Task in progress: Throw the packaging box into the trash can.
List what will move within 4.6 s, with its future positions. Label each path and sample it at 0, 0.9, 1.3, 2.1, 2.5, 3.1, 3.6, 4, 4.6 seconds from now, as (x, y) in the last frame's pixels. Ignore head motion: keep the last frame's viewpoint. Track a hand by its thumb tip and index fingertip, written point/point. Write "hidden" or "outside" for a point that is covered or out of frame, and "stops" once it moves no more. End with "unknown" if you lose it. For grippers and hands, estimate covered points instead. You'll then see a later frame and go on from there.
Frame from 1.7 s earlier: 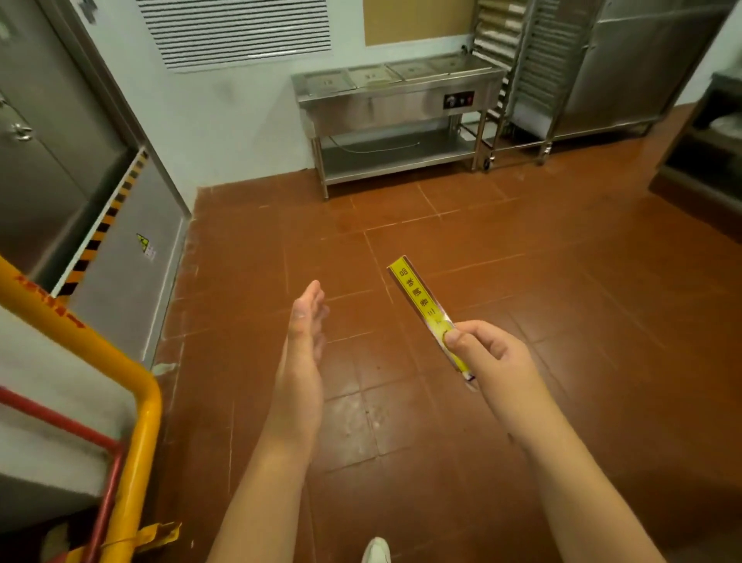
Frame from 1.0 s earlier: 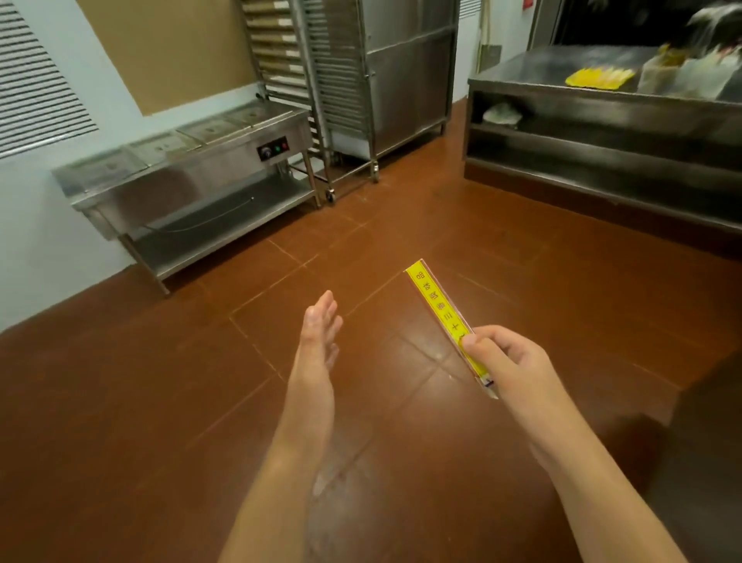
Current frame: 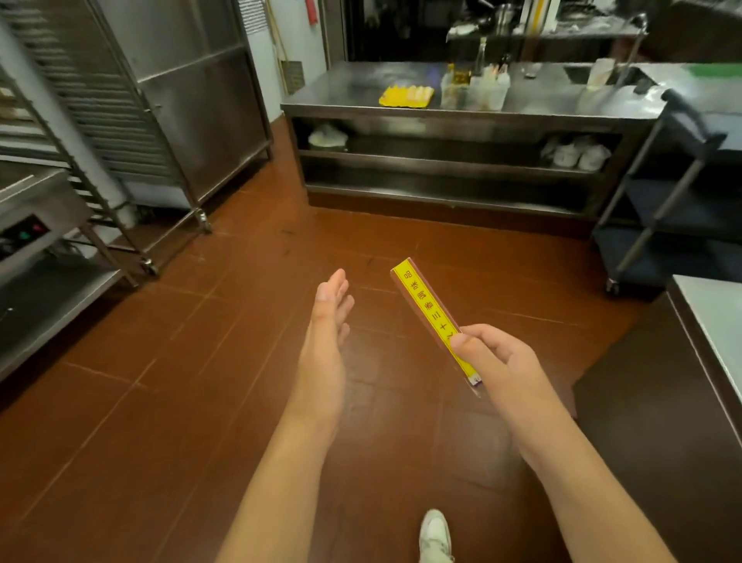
yellow packaging box: (436, 320) (380, 140) (388, 126) (289, 82) (271, 64) (263, 56) (246, 47) (252, 40) (234, 36)
left hand: (329, 283)/(349, 261) (315, 114)/(327, 117) (337, 94)/(347, 102) (247, 66)/(251, 72) (236, 48)/(241, 54) (233, 42)/(234, 49) (218, 36)/(222, 42) (228, 32)/(231, 37) (212, 25)/(214, 31)
right hand: (455, 332)/(442, 334) (390, 142)/(382, 153) (394, 128)/(390, 134) (295, 81)/(292, 88) (277, 63)/(272, 65) (268, 57)/(265, 62) (250, 45)/(248, 52) (256, 38)/(254, 43) (237, 35)/(236, 41)

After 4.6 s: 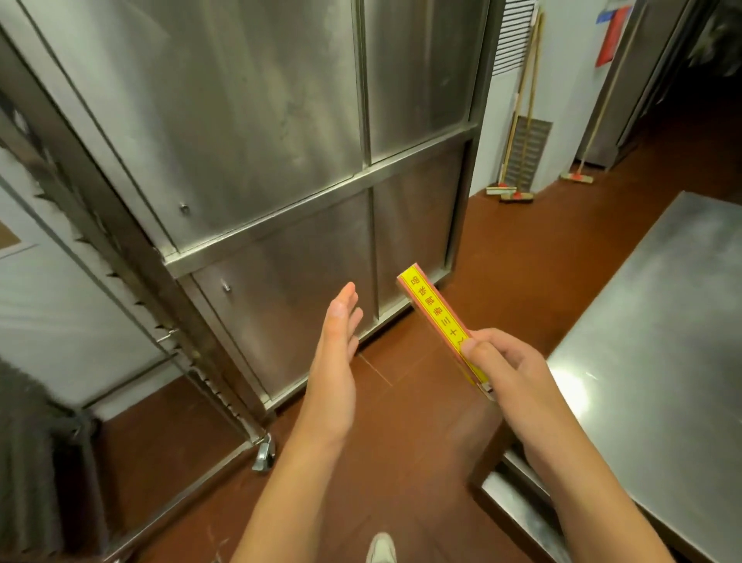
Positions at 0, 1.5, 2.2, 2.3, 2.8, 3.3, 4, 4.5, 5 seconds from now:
yellow packaging box: (445, 326) (521, 119) (577, 94) (583, 90) (633, 70) (685, 51) outside outside outside
left hand: (341, 302)/(359, 275) (495, 84)/(504, 94) (556, 59)/(560, 70) (562, 55)/(566, 66) (619, 38)/(626, 52) (669, 28)/(673, 40) outside outside outside
right hand: (464, 338)/(445, 342) (524, 120)/(521, 128) (580, 96)/(577, 100) (586, 92)/(583, 96) (635, 72)/(633, 75) (688, 51)/(684, 58) outside outside outside

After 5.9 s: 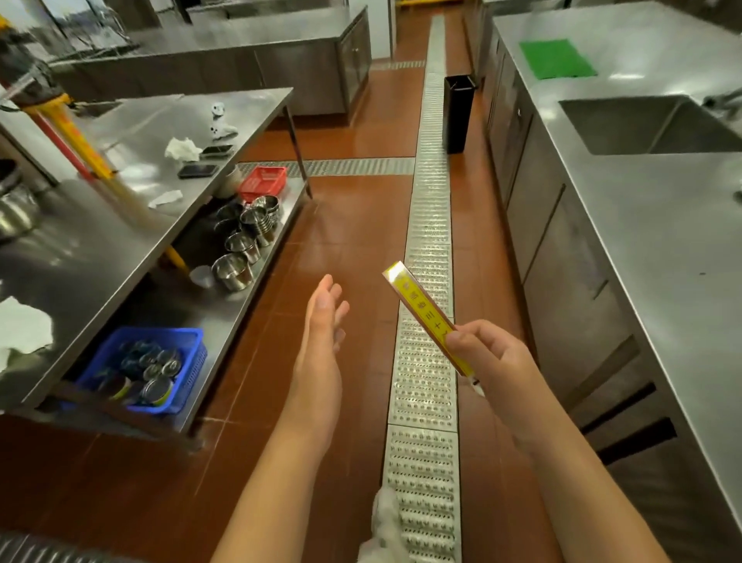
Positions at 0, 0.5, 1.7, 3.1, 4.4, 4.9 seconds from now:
yellow packaging box: (431, 322) (407, 178) (432, 59) (449, 7) outside outside
left hand: (322, 295)/(333, 267) (342, 144)/(355, 146) (394, 43)/(397, 53) outside/(431, 5) outside outside
right hand: (449, 335)/(439, 342) (416, 181)/(416, 200) (436, 60)/(435, 72) (453, 6)/(451, 17) outside outside

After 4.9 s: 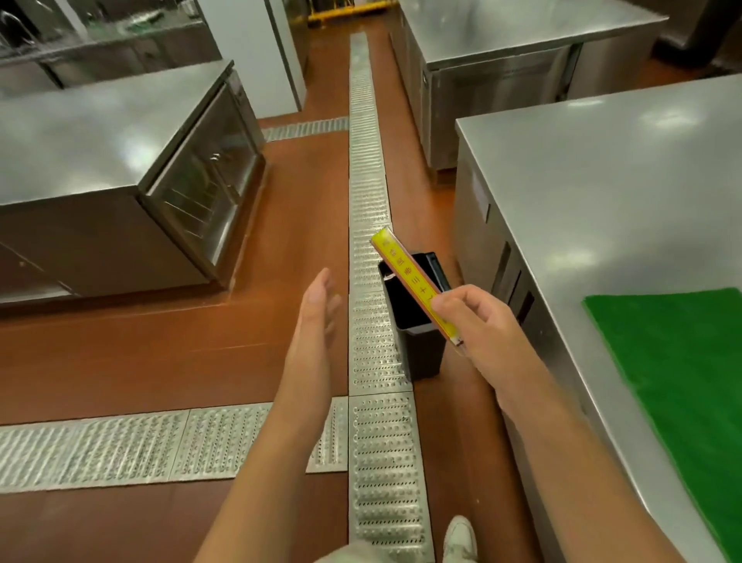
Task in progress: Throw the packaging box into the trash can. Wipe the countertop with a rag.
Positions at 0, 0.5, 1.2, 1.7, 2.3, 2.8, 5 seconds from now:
yellow packaging box: (416, 287) (391, 191) (386, 183) (399, 222) (402, 304) (395, 289) hidden
left hand: (319, 286)/(335, 262) (314, 174)/(331, 177) (342, 163)/(348, 177) (362, 192)/(364, 207) (376, 257)/(380, 265) (371, 256)/(375, 261) outside
right hand: (433, 298)/(426, 308) (399, 195)/(400, 210) (392, 183)/(389, 192) (400, 223)/(401, 231) (402, 302)/(413, 309) (400, 284)/(401, 288) outside

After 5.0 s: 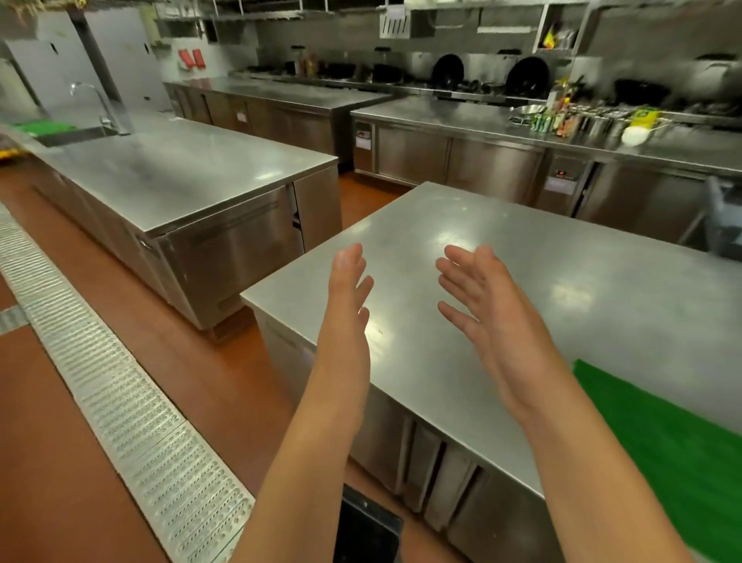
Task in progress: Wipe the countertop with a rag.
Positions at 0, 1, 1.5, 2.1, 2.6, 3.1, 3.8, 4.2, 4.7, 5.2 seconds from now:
left hand: (344, 249)/(360, 234) outside outside unknown
right hand: (474, 246)/(442, 243) outside unknown

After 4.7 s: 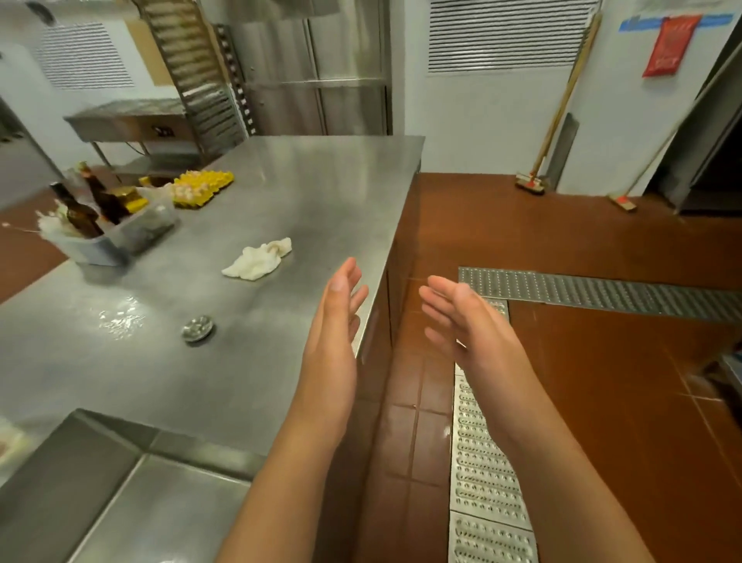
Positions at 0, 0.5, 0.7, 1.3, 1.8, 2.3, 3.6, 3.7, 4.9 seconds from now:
white rag: (256, 260) (256, 260) (256, 260) (256, 260) (256, 260) (256, 260) (291, 211) (305, 197) (419, 104)
left hand: (342, 273)/(360, 251) (329, 209)/(338, 205) (367, 173)/(376, 174) (399, 128)/(399, 134) (325, 150)/(323, 156) (278, 194)/(272, 200) (285, 209)/(284, 208) (300, 195)/(298, 193) (414, 105)/(412, 98)
right hand: (454, 285)/(427, 275) (408, 202)/(398, 209) (427, 173)/(417, 179) (450, 129)/(431, 138) (369, 139)/(356, 148) (315, 173)/(308, 176) (324, 175)/(318, 182) (333, 169)/(327, 173) (448, 89)/(443, 91)

